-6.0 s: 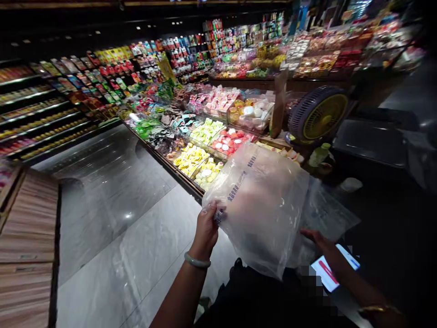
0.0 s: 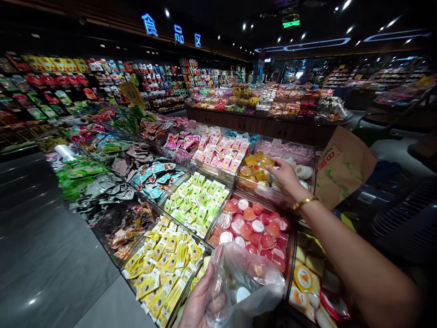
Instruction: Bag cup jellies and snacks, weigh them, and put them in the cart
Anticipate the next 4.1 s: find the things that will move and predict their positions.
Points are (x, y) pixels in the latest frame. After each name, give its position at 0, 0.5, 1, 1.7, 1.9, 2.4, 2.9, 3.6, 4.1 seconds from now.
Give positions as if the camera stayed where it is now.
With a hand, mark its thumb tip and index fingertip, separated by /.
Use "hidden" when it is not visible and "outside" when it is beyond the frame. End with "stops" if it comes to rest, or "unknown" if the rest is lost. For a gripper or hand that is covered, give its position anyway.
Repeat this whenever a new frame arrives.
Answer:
clear plastic bag: (244, 284) (237, 288) (245, 286) (243, 284) (243, 285) (237, 284) (243, 285) (241, 287) (237, 290)
yellow jelly cup: (268, 165) (238, 291) hidden hidden hidden hidden hidden hidden hidden
yellow jelly cup: hidden hidden hidden (250, 159) (240, 212) (231, 293) hidden hidden hidden
yellow jelly cup: hidden hidden hidden hidden hidden hidden (249, 171) (241, 243) hidden
right hand: (266, 167)/(268, 159) (245, 301)/(228, 287) (251, 180)/(249, 181) (247, 161)/(253, 153) (241, 220)/(235, 204) (235, 314)/(225, 291) (250, 176)/(248, 168) (245, 248)/(232, 228) unknown

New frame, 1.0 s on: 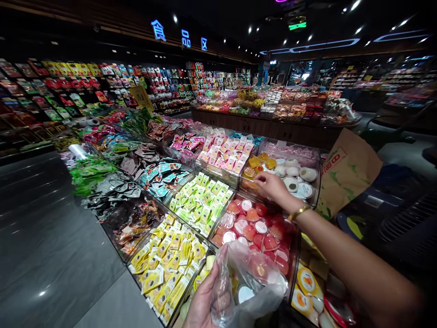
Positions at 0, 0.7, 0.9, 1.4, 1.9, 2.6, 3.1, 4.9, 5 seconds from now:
yellow jelly cup: hidden (254, 160) (244, 211) (233, 292) hidden hidden hidden hidden hidden
yellow jelly cup: hidden hidden hidden hidden (253, 172) (244, 242) hidden hidden hidden
right hand: (255, 181)/(253, 182) (251, 163)/(257, 154) (244, 220)/(239, 203) (237, 312)/(228, 289) (254, 177)/(252, 169) (248, 247)/(236, 227) unknown

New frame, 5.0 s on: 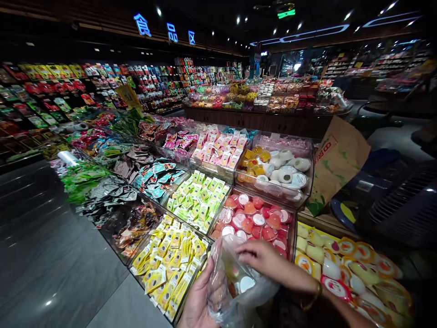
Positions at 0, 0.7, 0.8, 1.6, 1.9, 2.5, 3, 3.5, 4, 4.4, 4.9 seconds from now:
clear plastic bag: (240, 282) (242, 275) (241, 275) (233, 279) (239, 279) (238, 280) (235, 282) (237, 277) (237, 275) (235, 281) (231, 290)
yellow jelly cup: hidden (250, 160) (250, 158) (227, 280) hidden hidden hidden hidden hidden hidden hidden
yellow jelly cup: hidden hidden hidden hidden hidden (255, 167) (239, 245) hidden hidden hidden hidden
yellow jelly cup: hidden hidden hidden hidden hidden hidden hidden hidden (260, 156) (254, 175) (226, 282)
left hand: (215, 257)/(221, 244) (211, 262)/(219, 250) (211, 262)/(218, 250) (214, 261)/(225, 256) (210, 264)/(217, 255) (209, 267)/(217, 256) (209, 262)/(216, 252) (207, 265)/(215, 255) (204, 268)/(214, 255) (204, 263)/(212, 251) (205, 262)/(213, 253)
right hand: (239, 259)/(232, 255) (248, 165)/(255, 162) (249, 160)/(254, 159) (232, 285)/(220, 271) (255, 170)/(257, 166) (253, 170)/(258, 165) (239, 250)/(234, 240) (243, 185)/(242, 186) (259, 160)/(266, 152) (252, 183)/(253, 165) (227, 297)/(213, 277)

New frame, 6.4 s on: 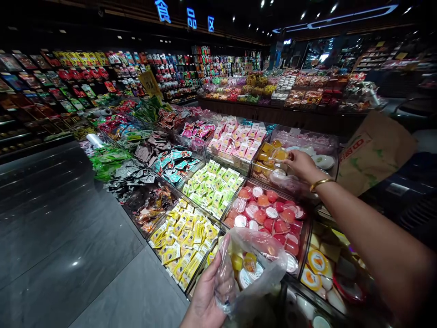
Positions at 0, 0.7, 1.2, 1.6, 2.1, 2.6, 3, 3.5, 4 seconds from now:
clear plastic bag: (250, 269) (253, 284) (255, 296) (250, 319) hidden hidden hidden hidden hidden
orange jelly cup: (281, 157) (261, 255) hidden hidden hidden hidden hidden hidden hidden
left hand: (220, 252)/(227, 240) (230, 254)/(236, 244) (247, 286)/(241, 258) (216, 324)/(219, 290) unknown
right hand: (280, 162)/(285, 162) (258, 266)/(251, 249) (262, 249)/(259, 230) (261, 245)/(259, 246) unknown

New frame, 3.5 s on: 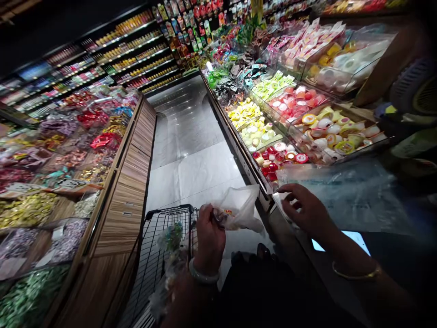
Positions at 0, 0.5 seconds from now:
clear plastic bag: (239, 209) outside
left hand: (214, 203)/(210, 210) outside
right hand: (280, 207)/(274, 193) (280, 319)/(280, 308)

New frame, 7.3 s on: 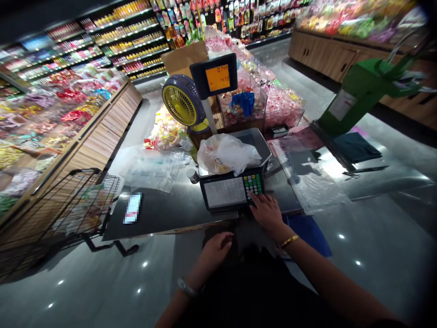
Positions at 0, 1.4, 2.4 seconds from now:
left hand: (231, 244)/(234, 236) (236, 246)/(240, 239) (224, 171)/(231, 149)
right hand: (253, 205)/(250, 192) (272, 185)/(271, 186) (274, 187)/(276, 192)

